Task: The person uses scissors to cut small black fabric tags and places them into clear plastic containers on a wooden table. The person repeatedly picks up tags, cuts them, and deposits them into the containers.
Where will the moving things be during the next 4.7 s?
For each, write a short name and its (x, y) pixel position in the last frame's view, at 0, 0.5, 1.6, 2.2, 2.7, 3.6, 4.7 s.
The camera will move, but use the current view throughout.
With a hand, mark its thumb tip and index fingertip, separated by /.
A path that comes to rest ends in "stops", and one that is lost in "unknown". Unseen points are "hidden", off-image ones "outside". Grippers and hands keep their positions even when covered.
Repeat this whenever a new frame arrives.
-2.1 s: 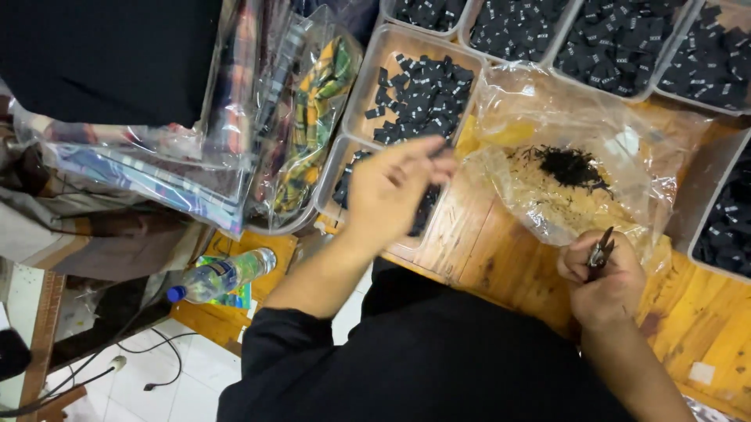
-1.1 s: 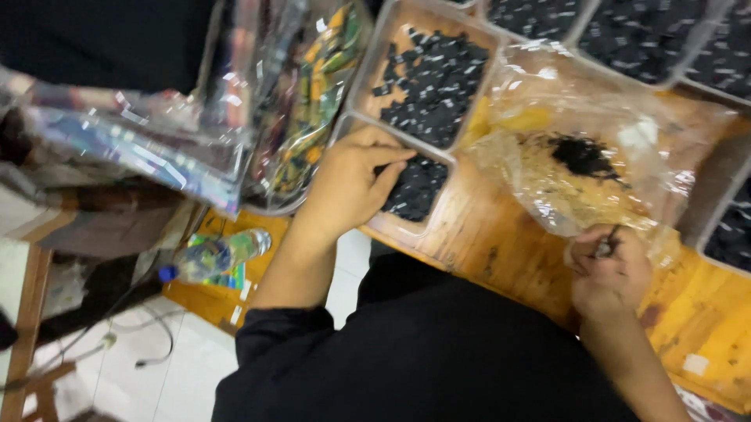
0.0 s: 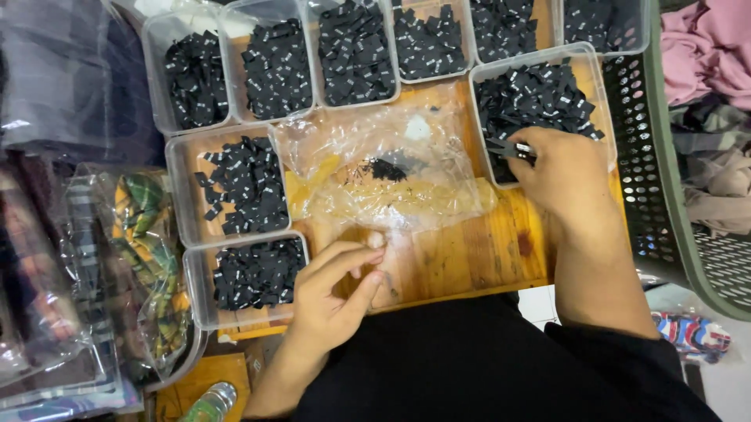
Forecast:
small dark thread snips: (514, 150) (533, 186) (457, 216) (452, 219) (450, 221) stops
small black fabric tag: hidden (484, 180) (404, 223) (410, 223) (408, 224) (408, 218) (415, 226)
left hand: (379, 271)/(381, 252) (376, 245)/(373, 219) (406, 228)/(403, 210) (395, 226)/(398, 215) (393, 225)/(391, 214) (404, 224)/(402, 212) (410, 229)/(408, 217)
right hand: (516, 158)/(513, 140) (490, 180)/(491, 177) (422, 214)/(420, 208) (422, 214)/(423, 206) (422, 220)/(417, 213) (420, 220)/(418, 211) (419, 223)/(419, 218)

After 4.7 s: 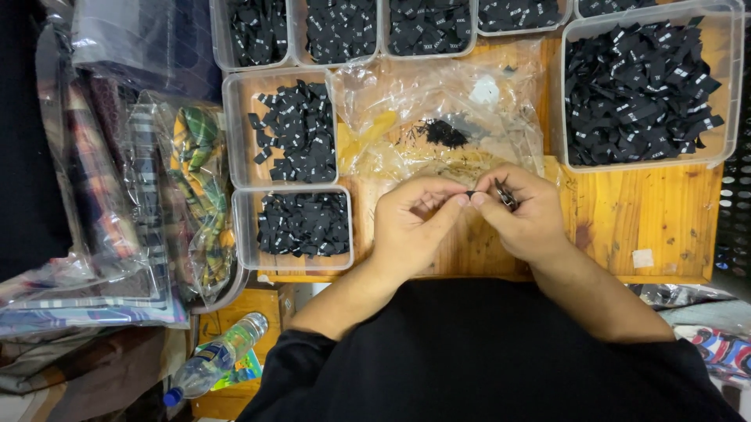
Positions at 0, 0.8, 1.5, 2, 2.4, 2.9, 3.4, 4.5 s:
small dark thread snips: (506, 196) (510, 197) (510, 199) (511, 200) (513, 200) (466, 193) (457, 195) (460, 189)
small black fabric tag: (469, 193) (472, 195) (471, 198) (474, 196) (472, 192) (442, 175) (445, 179) (452, 175)
left hand: (464, 195)/(465, 182) (463, 197)/(464, 181) (466, 207)/(467, 189) (468, 200)/(467, 187) (465, 194)/(460, 177) (434, 181)/(426, 171) (442, 182)/(434, 178) (449, 179)/(440, 175)
right hand: (473, 190)/(474, 186) (475, 190)/(478, 186) (477, 192)/(479, 188) (476, 192)/(479, 186) (478, 194)/(479, 185) (483, 199)/(451, 211) (466, 198)/(448, 218) (470, 190)/(455, 217)

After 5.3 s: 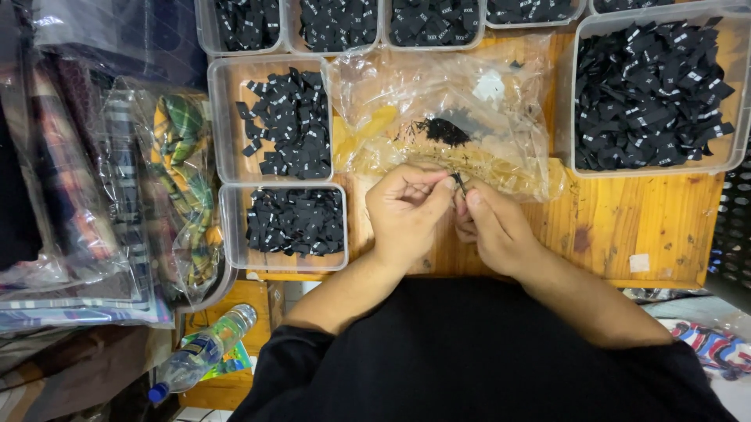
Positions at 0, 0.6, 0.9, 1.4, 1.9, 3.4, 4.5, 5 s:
small dark thread snips: (464, 189) (462, 187) (487, 192) (499, 185) (511, 192) (460, 191) stops
right hand: (476, 192)/(457, 217) (475, 190)/(454, 217) (503, 187)/(466, 199) (507, 191)/(473, 194) (473, 193)/(475, 182) (465, 198)/(458, 211) stops

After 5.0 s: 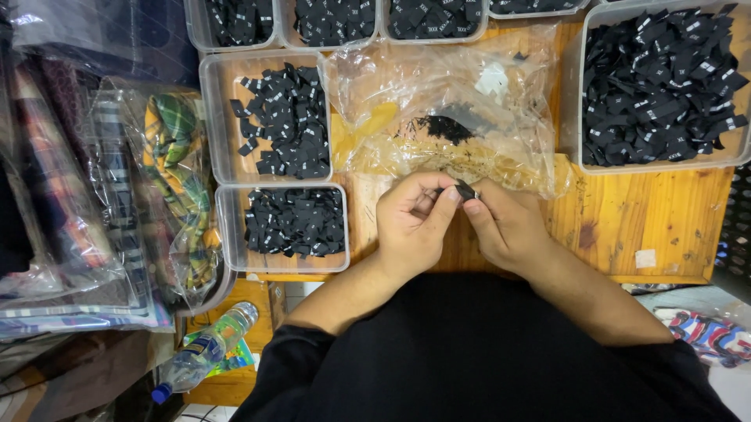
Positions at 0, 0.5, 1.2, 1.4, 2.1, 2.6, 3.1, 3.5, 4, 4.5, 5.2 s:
small dark thread snips: (467, 192) (467, 191) (488, 184) (506, 181) (496, 187) (499, 192) (500, 190) (509, 183) (501, 186) (464, 187) (463, 191)
left hand: (449, 190)/(453, 183) (452, 193)/(455, 189) (453, 186)/(456, 176) (455, 188)/(459, 174) (453, 188)/(445, 160) (451, 184)/(441, 153) (450, 183)/(441, 152) (459, 189)/(452, 161) (451, 180)/(454, 169) (442, 182)/(447, 173) (445, 186)/(449, 178)
right hand: (470, 197)/(467, 209) (470, 198)/(467, 210) (496, 183)/(468, 202) (496, 186)/(475, 186) (469, 190)/(471, 182) (468, 192)/(467, 178) (470, 189)/(465, 181) (473, 185)/(474, 179) (470, 184)/(468, 179) (471, 197)/(460, 203) (465, 200)/(461, 206)

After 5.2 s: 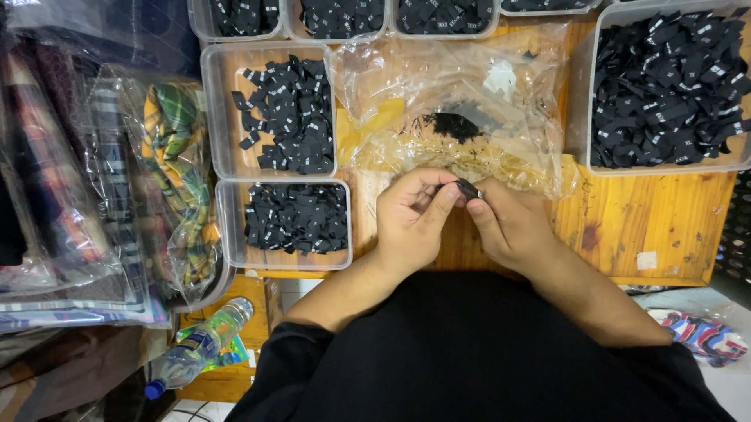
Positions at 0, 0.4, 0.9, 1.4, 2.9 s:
small dark thread snips: (469, 190) (469, 189) (470, 187) (472, 188) (502, 179)
left hand: (454, 184)/(457, 177) (454, 184)/(458, 178) (456, 183)/(459, 180) (464, 184)/(465, 186) (427, 176)/(459, 165)
right hand: (472, 199)/(467, 205) (474, 198)/(468, 206) (479, 192)/(470, 204) (478, 195)/(474, 205) (515, 181)/(479, 193)

